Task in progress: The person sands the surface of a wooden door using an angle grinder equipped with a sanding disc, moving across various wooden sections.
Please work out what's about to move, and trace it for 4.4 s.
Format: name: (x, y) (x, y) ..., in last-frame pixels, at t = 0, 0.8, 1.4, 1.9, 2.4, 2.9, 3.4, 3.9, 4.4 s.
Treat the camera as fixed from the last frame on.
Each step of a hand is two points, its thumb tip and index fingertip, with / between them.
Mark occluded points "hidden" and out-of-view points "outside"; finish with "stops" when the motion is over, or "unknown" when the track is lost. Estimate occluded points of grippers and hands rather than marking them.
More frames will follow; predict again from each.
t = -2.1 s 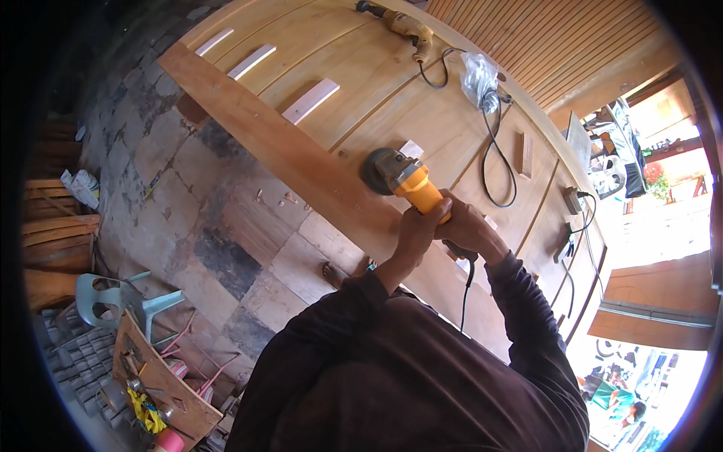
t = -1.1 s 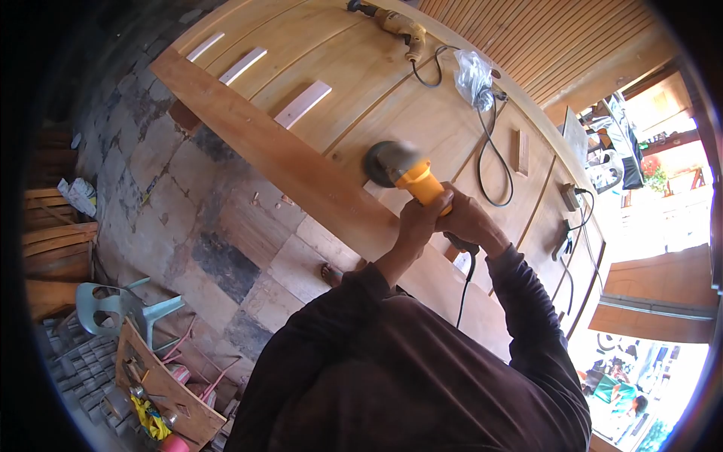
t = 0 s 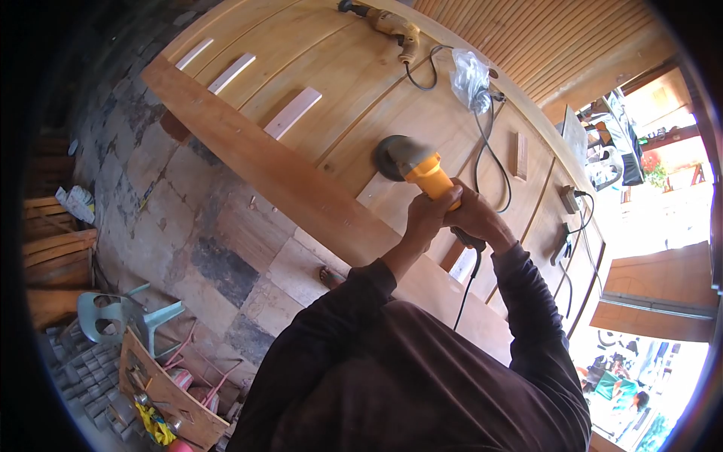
yellow angle grinder: (425, 171) (436, 164) (443, 165) (419, 206) (399, 217) (386, 221) (403, 198) (414, 181) (426, 167)
left hand: (457, 189)/(452, 190) (467, 183)/(461, 188) (473, 190)/(465, 192) (453, 228)/(445, 227) (434, 234)/(429, 232) (423, 235)/(420, 234) (437, 215)/(436, 216) (445, 198)/(444, 198) (458, 186)/(453, 188)
right hand: (437, 217)/(439, 188) (445, 210)/(449, 185) (449, 215)/(454, 191) (436, 257)/(437, 221) (421, 265)/(420, 226) (411, 266)/(410, 228) (422, 245)/(425, 209) (430, 229)/(431, 195) (441, 215)/(443, 184)

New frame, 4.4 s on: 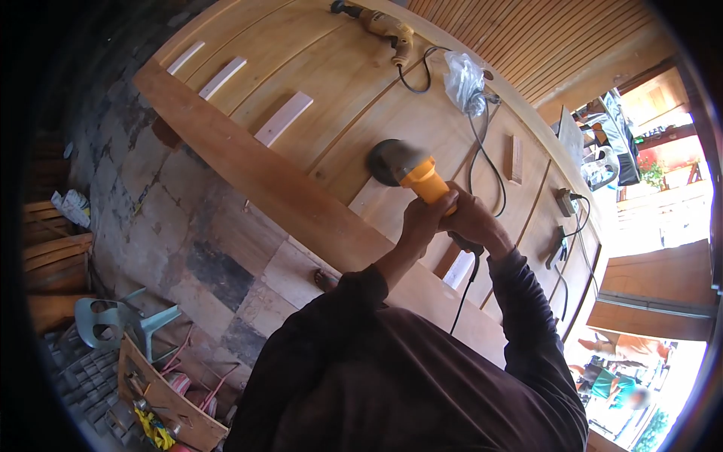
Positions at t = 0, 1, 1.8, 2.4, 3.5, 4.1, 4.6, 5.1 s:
yellow angle grinder: (419, 174) (398, 220) (403, 219) (406, 211) (420, 192) (431, 178) (440, 178) (401, 211)
left hand: (452, 193)/(447, 194) (437, 240)/(431, 237) (439, 236)/(437, 233) (442, 228)/(437, 227) (453, 211)/(449, 209) (464, 196)/(460, 197) (472, 199)/(465, 200) (437, 226)/(435, 227)
right hand: (434, 223)/(436, 191) (423, 271)/(422, 232) (424, 265)/(425, 229) (427, 254)/(429, 218) (436, 237)/(437, 204) (445, 222)/(448, 192) (452, 226)/(453, 194) (425, 258)/(424, 221)

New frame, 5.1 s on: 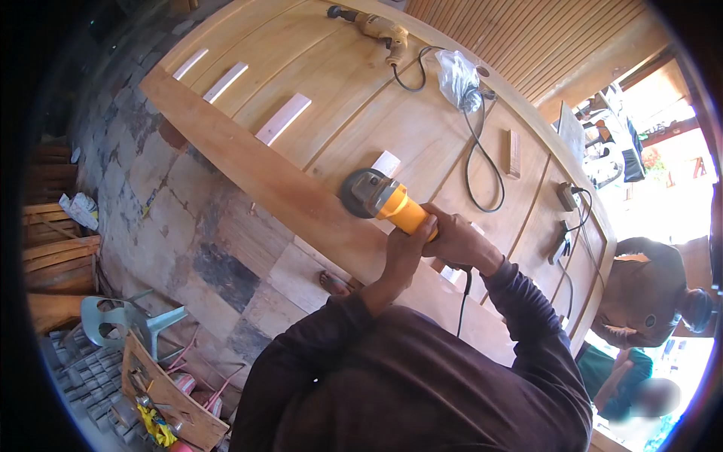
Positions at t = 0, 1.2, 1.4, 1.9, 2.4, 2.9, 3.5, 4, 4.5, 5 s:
yellow angle grinder: (394, 203) (412, 171) (396, 182) (388, 195) (408, 166) (411, 173) (407, 188) (423, 170) (398, 191) (421, 173)
left hand: (429, 218)/(430, 220) (447, 187)/(444, 191) (428, 197)/(429, 198) (424, 210)/(423, 209) (443, 183)/(442, 185) (445, 188)/(442, 193) (441, 204)/(439, 206) (455, 189)/(447, 194) (433, 205)/(431, 209) (454, 190)/(449, 194)
right hand: (418, 249)/(417, 213) (429, 217)/(430, 185) (414, 228)/(414, 193) (411, 240)/(409, 205) (426, 212)/(428, 181) (427, 217)/(430, 187) (428, 234)/(428, 199) (435, 216)/(438, 184) (420, 236)/(419, 202) (438, 218)/(440, 187)

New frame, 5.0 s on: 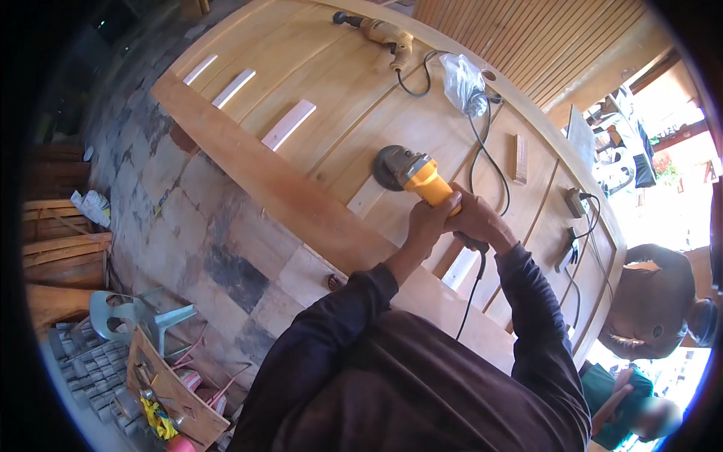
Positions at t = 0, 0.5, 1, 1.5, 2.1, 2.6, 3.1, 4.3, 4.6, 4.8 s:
yellow angle grinder: (423, 179) (400, 208) (401, 209) (406, 209) (399, 204) (392, 201) (407, 182) (426, 200) (362, 214) (296, 209)
left hand: (455, 195)/(451, 199) (433, 222)/(431, 222) (436, 223)/(435, 224) (439, 223)/(437, 223) (434, 218)/(434, 218) (429, 213)/(432, 213) (442, 195)/(444, 194) (457, 226)/(450, 226) (395, 242)/(396, 242) (329, 235)/(334, 235)
right hand: (439, 224)/(441, 193) (424, 252)/(419, 217) (423, 252)/(421, 217) (426, 251)/(424, 215) (421, 249)/(420, 213) (418, 245)/(416, 211) (430, 227)/(429, 193) (436, 255)/(443, 218) (380, 273)/(387, 232) (312, 266)/(323, 225)

